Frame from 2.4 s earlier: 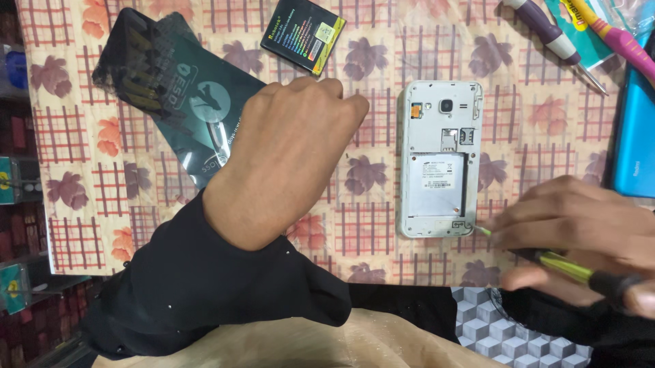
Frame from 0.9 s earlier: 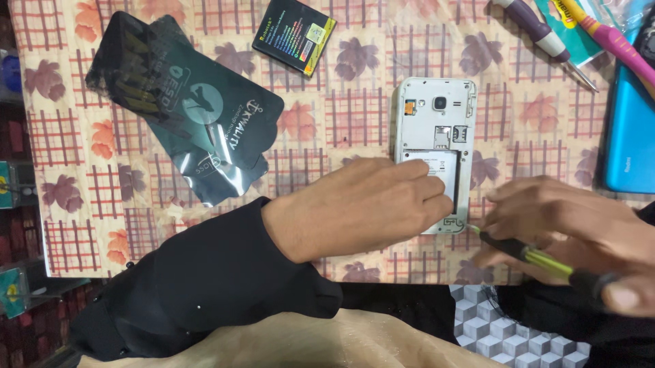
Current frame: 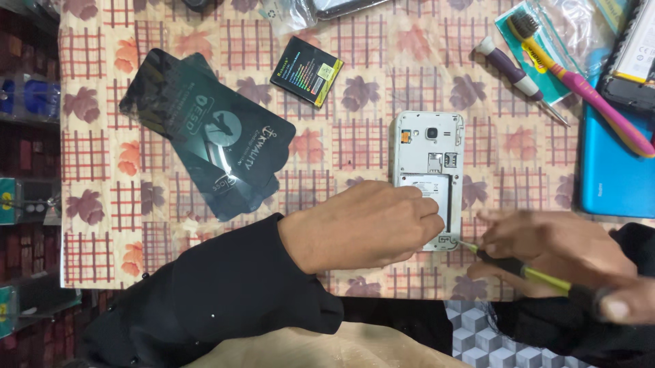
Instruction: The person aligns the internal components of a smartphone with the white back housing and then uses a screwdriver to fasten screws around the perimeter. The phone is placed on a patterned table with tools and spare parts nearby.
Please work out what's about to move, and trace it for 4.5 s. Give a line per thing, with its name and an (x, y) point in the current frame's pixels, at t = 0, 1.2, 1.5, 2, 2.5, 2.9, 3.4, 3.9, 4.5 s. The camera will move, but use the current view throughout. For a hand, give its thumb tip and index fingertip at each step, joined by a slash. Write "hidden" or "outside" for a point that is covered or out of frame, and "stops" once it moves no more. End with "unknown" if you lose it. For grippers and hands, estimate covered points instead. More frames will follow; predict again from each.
white smartphone with open back: (430, 179) (419, 184) (418, 185) (420, 184) (424, 188) (426, 194) (426, 217) (424, 223) (425, 224)
green and black screwdriver: (537, 277) (531, 303) (536, 273) (544, 287) (551, 265) (544, 269) (590, 233) (612, 245) (608, 260)
left hand: (413, 241)/(416, 228) (416, 247)/(420, 232) (419, 248)/(415, 235) (417, 248)/(420, 235) (421, 257)/(421, 239) (425, 260)/(430, 246) (446, 259)/(442, 245) (467, 250)/(472, 216) (465, 250)/(472, 219)
right hand: (577, 289)/(504, 260) (597, 338)/(502, 276) (599, 293)/(506, 267) (579, 290)/(507, 256) (525, 283)/(514, 251) (523, 292)/(499, 255) (561, 248)/(564, 223) (615, 240)/(626, 222) (605, 258)/(626, 241)

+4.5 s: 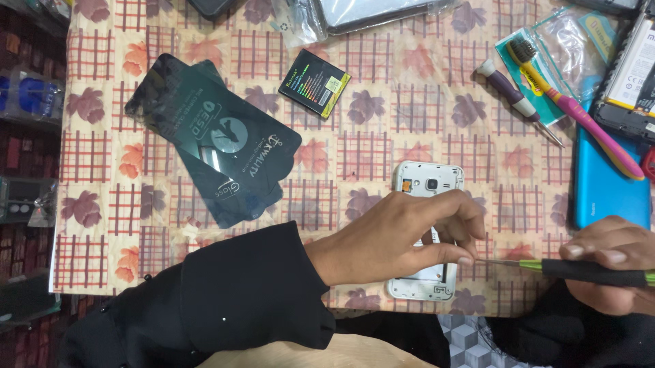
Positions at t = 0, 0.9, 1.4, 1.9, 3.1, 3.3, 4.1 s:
green and black screwdriver: (592, 273) (584, 275) (581, 271) (577, 282) (533, 174) (520, 176) (471, 166)
left hand: (465, 258)/(471, 229) (469, 263)/(476, 233) (470, 263)/(479, 230) (467, 254)/(476, 223) (338, 170)/(348, 166) (340, 171)/(350, 170) (354, 168)/(359, 161)
right hand: (589, 271)/(608, 255) (576, 272)/(596, 257) (562, 258)/(570, 242) (558, 265)/(522, 261) (475, 169)/(606, 188) (473, 173)/(584, 190) (443, 173)/(502, 143)

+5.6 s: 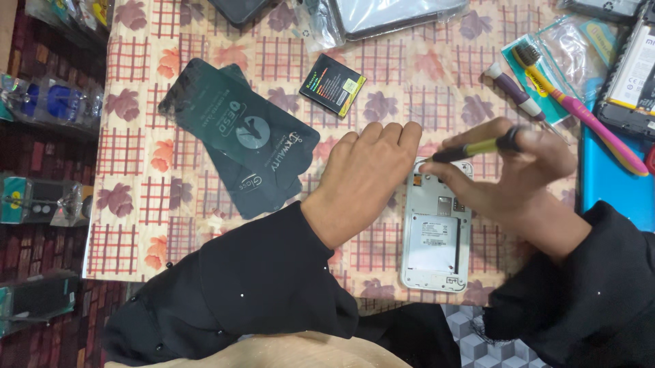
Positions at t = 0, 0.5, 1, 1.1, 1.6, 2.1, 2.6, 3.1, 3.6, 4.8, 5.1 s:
green and black screwdriver: (476, 148) (477, 145) (472, 157) (478, 155) (476, 139) (469, 157) (470, 151) (514, 136) (564, 164) (574, 184) (581, 180)
left hand: (386, 164)/(400, 143) (389, 167)/(402, 146) (393, 164)/(400, 149) (393, 163)/(400, 148) (395, 165)/(403, 148) (390, 165)/(402, 149) (387, 168)/(402, 146) (417, 159)/(419, 140) (429, 166)/(434, 144) (441, 170)/(446, 132) (444, 168)/(451, 121)
right hand: (430, 167)/(515, 126) (439, 160)/(513, 118) (433, 163)/(493, 141) (436, 162)/(526, 139) (438, 158)/(504, 122) (435, 161)/(501, 138) (438, 170)/(502, 139) (471, 149)/(558, 112) (490, 165)/outside (497, 173)/(646, 177) (508, 175)/outside

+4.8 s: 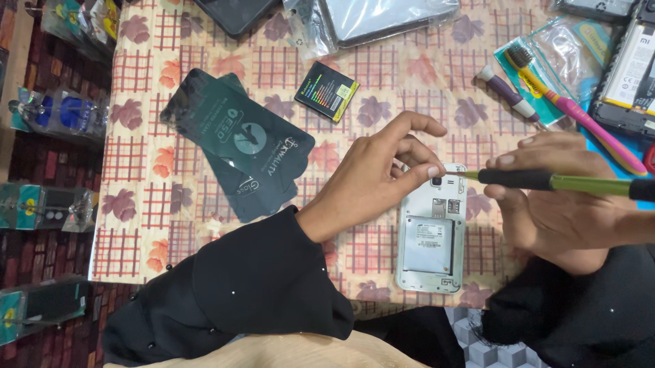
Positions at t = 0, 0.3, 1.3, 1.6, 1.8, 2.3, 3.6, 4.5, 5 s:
green and black screwdriver: (568, 183) (576, 179) (568, 186) (548, 180) (520, 178) (504, 180) (500, 176) (499, 169) (523, 186)
left hand: (436, 172)/(441, 134) (439, 169)/(444, 123) (443, 175)/(458, 129) (431, 145)/(429, 106) (428, 146)/(423, 103) (427, 149)/(421, 102) (428, 153)/(424, 110) (419, 222)/(439, 133) (416, 227)/(434, 158)
right hand: (493, 173)/(634, 174) (505, 175)/outside (512, 176)/(644, 183) (496, 185)/(592, 158) (484, 189)/(556, 154) (474, 190)/(531, 160) (459, 184)/(530, 149) (458, 191)/(531, 145) (476, 199)/(544, 164)

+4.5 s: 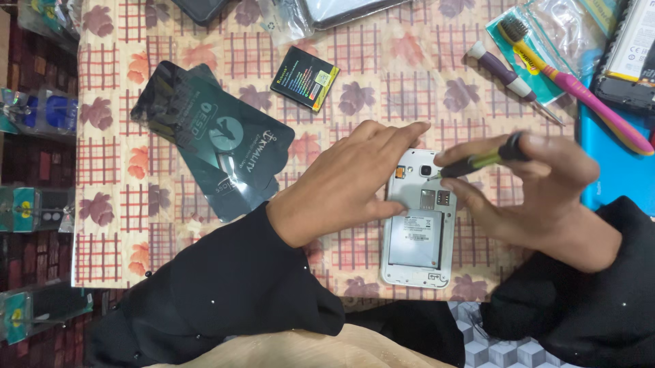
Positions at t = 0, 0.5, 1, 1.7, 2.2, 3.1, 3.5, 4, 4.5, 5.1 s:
green and black screwdriver: (481, 159) (509, 176) (482, 174) (473, 173) (481, 173) (485, 170) (477, 185) (474, 168) (477, 171) (495, 170)
left hand: (404, 214)/(422, 120) (400, 221)/(416, 148) (396, 216)/(417, 142) (397, 213)/(416, 139) (400, 214)/(416, 139) (423, 168)/(395, 168) (414, 171)/(393, 172) (411, 171)/(392, 175) (411, 167)/(392, 168) (404, 190)/(393, 148)
right hand: (441, 182)/(510, 134) (463, 189)/(526, 155) (441, 186)/(510, 158) (453, 193)/(499, 148) (459, 199)/(505, 154) (464, 194)/(530, 160) (453, 205)/(515, 174) (465, 201)/(523, 160) (464, 187)/(516, 153) (473, 186)/(548, 155)

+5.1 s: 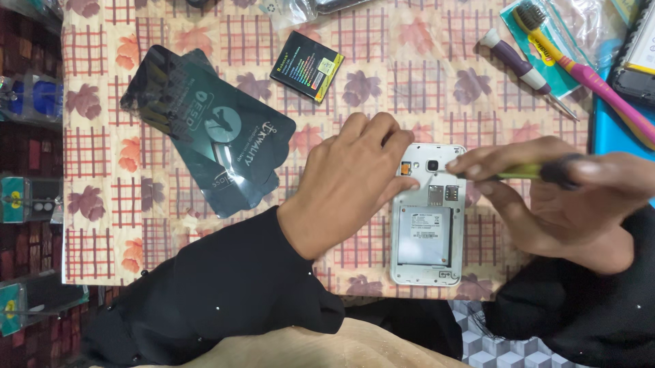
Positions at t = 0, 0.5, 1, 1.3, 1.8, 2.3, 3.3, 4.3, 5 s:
white smartphone with open back: (429, 214) (436, 236) (435, 236) (436, 237) (434, 236) (436, 234) (438, 235) (438, 235) (427, 242)
green and black screwdriver: (515, 171) (517, 163) (506, 165) (504, 167) (489, 163) (501, 150) (470, 160) (529, 172) (589, 162)
left hand: (412, 187)/(403, 143) (424, 222)/(415, 165) (423, 221)/(412, 166) (423, 222)/(413, 168) (420, 220)/(413, 164) (416, 236)/(415, 163) (418, 230)/(415, 158) (413, 175)/(409, 165) (418, 169)/(415, 160)
right hand: (487, 185)/(581, 158) (482, 169)/(590, 160) (471, 169)/(561, 156) (472, 172)/(549, 155) (463, 180)/(535, 150) (465, 169)/(559, 125) (451, 175)/(520, 142) (476, 194)/(520, 131) (520, 163)/outside

